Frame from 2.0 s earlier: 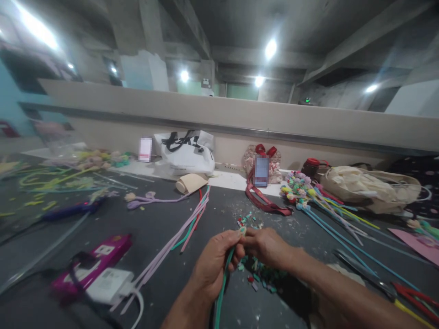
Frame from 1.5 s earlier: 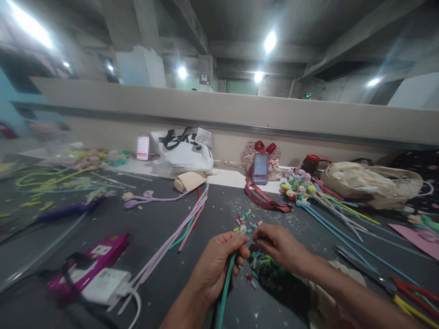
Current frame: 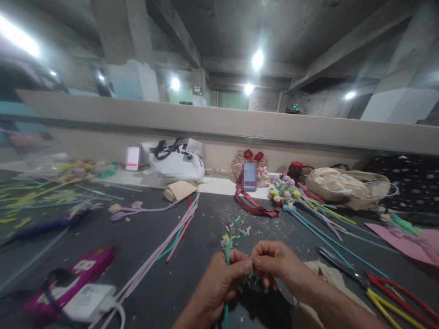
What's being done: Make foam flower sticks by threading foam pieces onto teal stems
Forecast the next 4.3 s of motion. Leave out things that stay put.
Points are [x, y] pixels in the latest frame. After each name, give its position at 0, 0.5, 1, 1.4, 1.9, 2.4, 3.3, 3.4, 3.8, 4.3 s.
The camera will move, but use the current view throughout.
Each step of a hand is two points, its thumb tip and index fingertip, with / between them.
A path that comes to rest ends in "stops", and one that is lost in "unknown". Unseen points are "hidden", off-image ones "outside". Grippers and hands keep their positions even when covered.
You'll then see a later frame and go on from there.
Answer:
teal stem with foam bud: [227, 279] [228, 278] [229, 287] [230, 286] [229, 290] [238, 286] [242, 300] [248, 306] [252, 308] [249, 315]
small foam piece: [251, 262] [252, 263] [254, 257] [251, 263] [244, 283] [238, 277] [273, 273] [273, 276] [263, 274] [264, 275]
left hand: [254, 263]/[245, 269] [256, 267]/[248, 272] [253, 265]/[245, 273] [254, 270]/[244, 276] [237, 246]/[243, 246] [242, 248]/[248, 247] [261, 267]/[256, 278] [263, 268]/[260, 281] [263, 266]/[261, 278] [262, 267]/[258, 284]
right hand: [251, 261]/[254, 268] [254, 264]/[257, 272] [258, 257]/[252, 259] [254, 267]/[252, 269] [246, 279]/[250, 290] [239, 278]/[241, 290] [276, 277]/[279, 287] [276, 280]/[278, 290] [267, 273]/[268, 283] [274, 273]/[272, 275]

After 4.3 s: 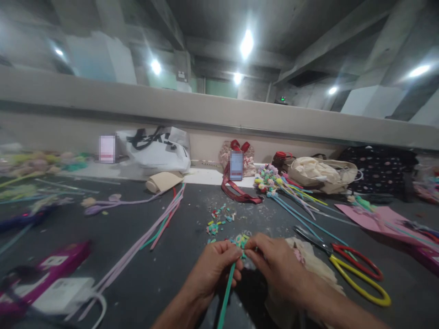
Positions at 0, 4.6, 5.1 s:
teal stem with foam bud: [228, 286] [278, 271] [278, 273]
left hand: [241, 245]/[238, 260] [293, 254]/[284, 266] [295, 252]/[283, 263]

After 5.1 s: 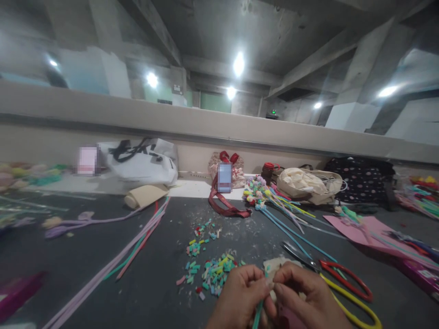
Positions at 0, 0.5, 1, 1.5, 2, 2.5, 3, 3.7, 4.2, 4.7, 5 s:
teal stem with foam bud: [261, 304] [259, 313] [257, 325] [257, 326] [258, 322] [266, 318] [265, 313] [263, 308] [266, 301] [261, 295] [258, 291]
left hand: [277, 278]/[267, 290] [274, 288]/[271, 305] [275, 311]/[276, 326] [275, 310]/[278, 325] [277, 304]/[275, 317] [279, 299]/[280, 327] [275, 296]/[276, 327] [269, 286]/[272, 316] [273, 284]/[273, 316] unknown
right hand: [275, 285]/[278, 298] [285, 290]/[287, 303] [289, 290]/[290, 298] [288, 293]/[288, 302] [290, 293]/[279, 293] [287, 309]/[274, 285] [283, 299]/[274, 297] [291, 290]/[279, 274] [281, 296]/[269, 279] [284, 286]/[271, 259] [288, 251]/[286, 261]

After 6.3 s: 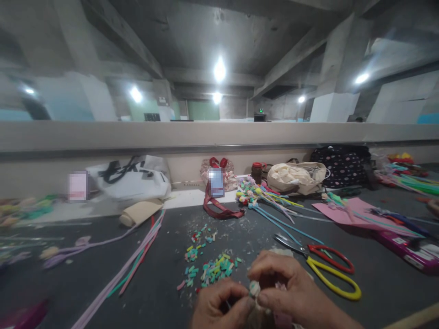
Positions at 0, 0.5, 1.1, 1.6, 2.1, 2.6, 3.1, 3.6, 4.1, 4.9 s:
teal stem with foam bud: [250, 302] [247, 305] outside [170, 326] [170, 302] [178, 291] [178, 291] [180, 295] [186, 309] [205, 285]
small foam piece: hidden hidden hidden hidden hidden hidden [213, 231] [219, 242] [232, 287] [210, 254]
pile of colorful foam pieces: [219, 269] [219, 269] [219, 269] [219, 269] [210, 276] [202, 257] stops
right hand: [259, 303]/[252, 288] [255, 304]/[251, 298] [259, 280]/[265, 289] [254, 289]/[261, 307] [226, 282]/[222, 288] [223, 233]/[220, 237] [218, 234]/[217, 237] [224, 244]/[220, 245] [238, 294]/[234, 297] [209, 254]/[213, 257]

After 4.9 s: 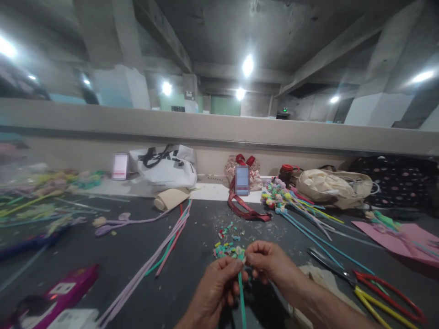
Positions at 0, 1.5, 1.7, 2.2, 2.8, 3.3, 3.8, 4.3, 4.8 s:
teal stem with foam bud: [241, 289] [239, 304] [239, 307] [252, 310] [301, 324] [301, 312] [293, 299] stops
pink hot glue gun: outside outside outside outside [356, 321] [398, 307] [343, 320] stops
left hand: [241, 259]/[242, 273] [244, 265]/[243, 276] [243, 263]/[238, 274] [262, 278]/[255, 287] [305, 289]/[297, 295] [305, 282]/[293, 293] [294, 274]/[292, 290] stops
right hand: [245, 256]/[247, 260] [245, 262]/[246, 274] [292, 258]/[295, 262] outside outside [396, 318]/[362, 305] [304, 284]/[292, 286] [284, 267]/[276, 274] [295, 283]/[296, 297]

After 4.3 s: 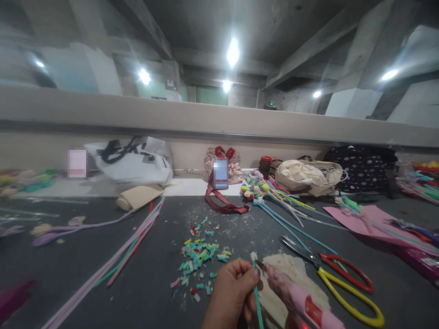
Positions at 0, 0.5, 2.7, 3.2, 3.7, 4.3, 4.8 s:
teal stem with foam bud: [257, 292] [256, 291] [256, 293] [254, 292] [263, 304] [266, 312] [259, 305]
pink hot glue gun: [303, 303] [302, 305] [298, 306] hidden hidden [293, 327] [293, 327]
left hand: [261, 268]/[258, 284] [259, 269]/[257, 283] [262, 269]/[257, 283] [260, 268]/[254, 279] [274, 290]/[264, 299] [280, 300]/[271, 308] [271, 286]/[263, 302]
right hand: [253, 260]/[247, 267] [260, 275]/[260, 290] [261, 284]/[260, 295] unknown

